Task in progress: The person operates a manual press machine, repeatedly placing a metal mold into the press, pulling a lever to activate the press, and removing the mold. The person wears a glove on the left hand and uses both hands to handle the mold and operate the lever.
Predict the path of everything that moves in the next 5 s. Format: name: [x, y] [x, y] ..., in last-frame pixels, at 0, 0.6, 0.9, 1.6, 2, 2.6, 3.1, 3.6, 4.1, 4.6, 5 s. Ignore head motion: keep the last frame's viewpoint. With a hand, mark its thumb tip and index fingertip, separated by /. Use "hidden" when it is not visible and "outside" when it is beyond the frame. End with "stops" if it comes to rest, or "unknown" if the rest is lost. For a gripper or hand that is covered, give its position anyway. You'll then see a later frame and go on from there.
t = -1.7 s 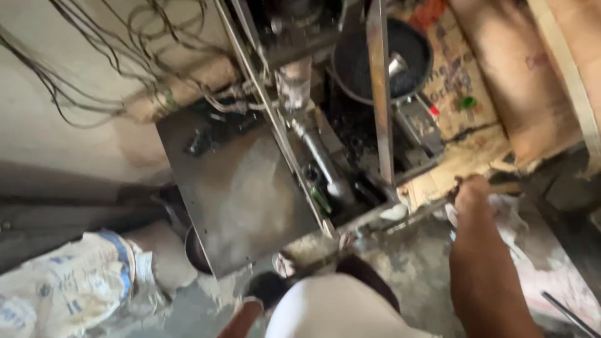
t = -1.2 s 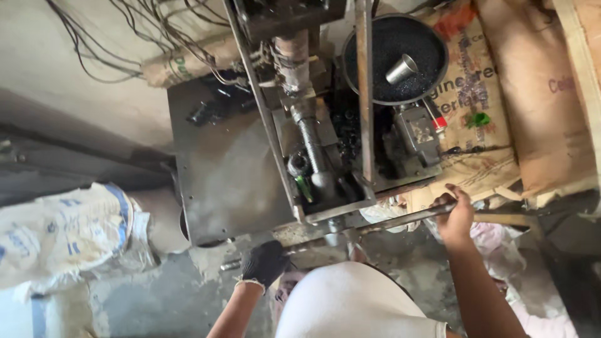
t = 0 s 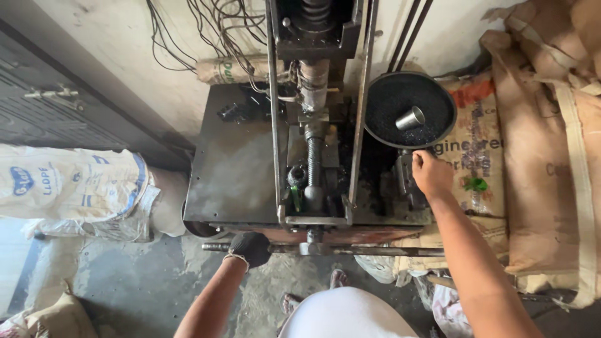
long steel vise handle bar: [321, 249] [324, 249] [324, 250] [325, 249] [327, 247] [322, 249] [330, 238] [327, 239] [323, 247] [325, 251] [325, 251]
left hand: [266, 250]/[261, 251] [271, 250]/[264, 251] [271, 251]/[262, 252] [274, 250]/[263, 251] [274, 248]/[264, 248] [274, 245]/[266, 246] [276, 236]/[268, 238] [267, 241]/[260, 237] [241, 234]/[235, 235] stops
right hand: [415, 156]/[416, 154] [416, 155]/[417, 152] [416, 156]/[416, 153] [421, 154]/[419, 151] [423, 151]/[421, 148] [438, 147]/[436, 142] [437, 193]/[440, 186] [445, 200]/[449, 189] [387, 150]/[386, 145] [344, 132]/[344, 126] [355, 118]/[357, 118]

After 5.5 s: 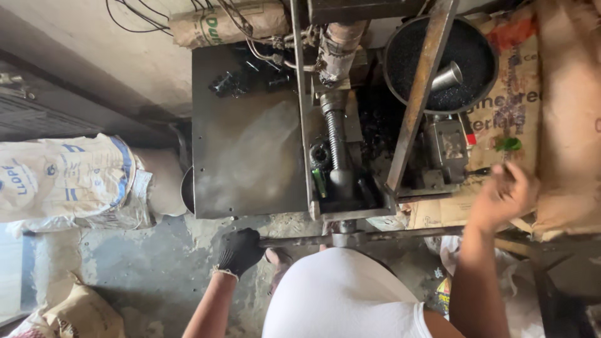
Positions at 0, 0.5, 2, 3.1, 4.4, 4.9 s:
long steel vise handle bar: [352, 238] [367, 244] [368, 240] [384, 252] stops
metal mold half with pins: [332, 87] [332, 87] [332, 87] [301, 93] [223, 167] [233, 171]
metal mold half with cavities: [332, 83] [332, 83] [332, 83] [301, 88] [225, 159] [235, 163]
left hand: [263, 245]/[256, 247] [270, 249]/[264, 248] [237, 203]/[243, 196] [286, 93]/[278, 79] [221, 169]/[216, 149] [220, 172]/[214, 151]
right hand: [494, 171]/[499, 166] [528, 225]/[516, 244] [518, 230]/[509, 228] [326, 174]/[329, 169] [262, 160]/[262, 155] [257, 161]/[255, 164]

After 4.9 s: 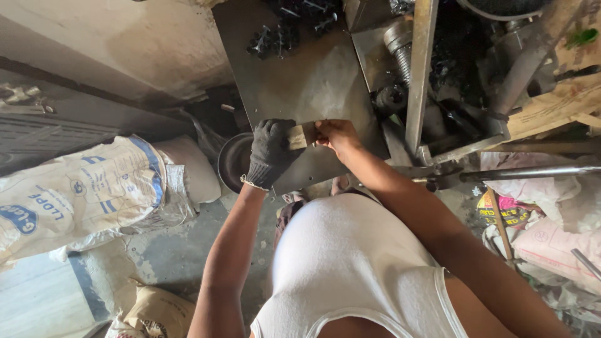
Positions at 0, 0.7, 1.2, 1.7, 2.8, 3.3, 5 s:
metal mold half with pins: [299, 140] [303, 133] [308, 137] [302, 136] [334, 131] stops
metal mold half with cavities: [299, 131] [308, 126] [303, 142] [298, 127] [328, 136] stops
left hand: [302, 145]/[292, 123] [309, 142]/[292, 119] [319, 157]/[282, 116] [310, 123]/[291, 91] [314, 174]/[292, 148] [314, 179]/[297, 152] [308, 171]/[296, 148]
right hand: [318, 122]/[315, 127] [359, 123]/[365, 108] [444, 114]/[447, 111] [440, 118]/[444, 117] [327, 71]/[327, 65] [297, 58]/[307, 55] outside

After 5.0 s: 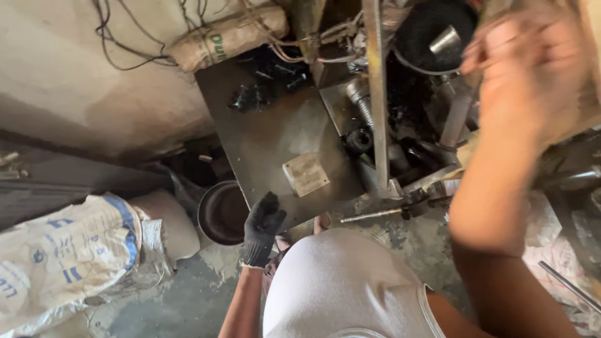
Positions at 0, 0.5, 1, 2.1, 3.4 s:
metal mold half with pins: [306, 175] [310, 173] [313, 173] [289, 187] [294, 184]
metal mold half with cavities: [302, 178] [308, 176] [312, 176] [308, 154] [312, 153]
left hand: [285, 214]/[272, 193] [323, 191]/[304, 150] [328, 183]/[318, 140] [298, 208]/[264, 171] [299, 206]/[276, 175]

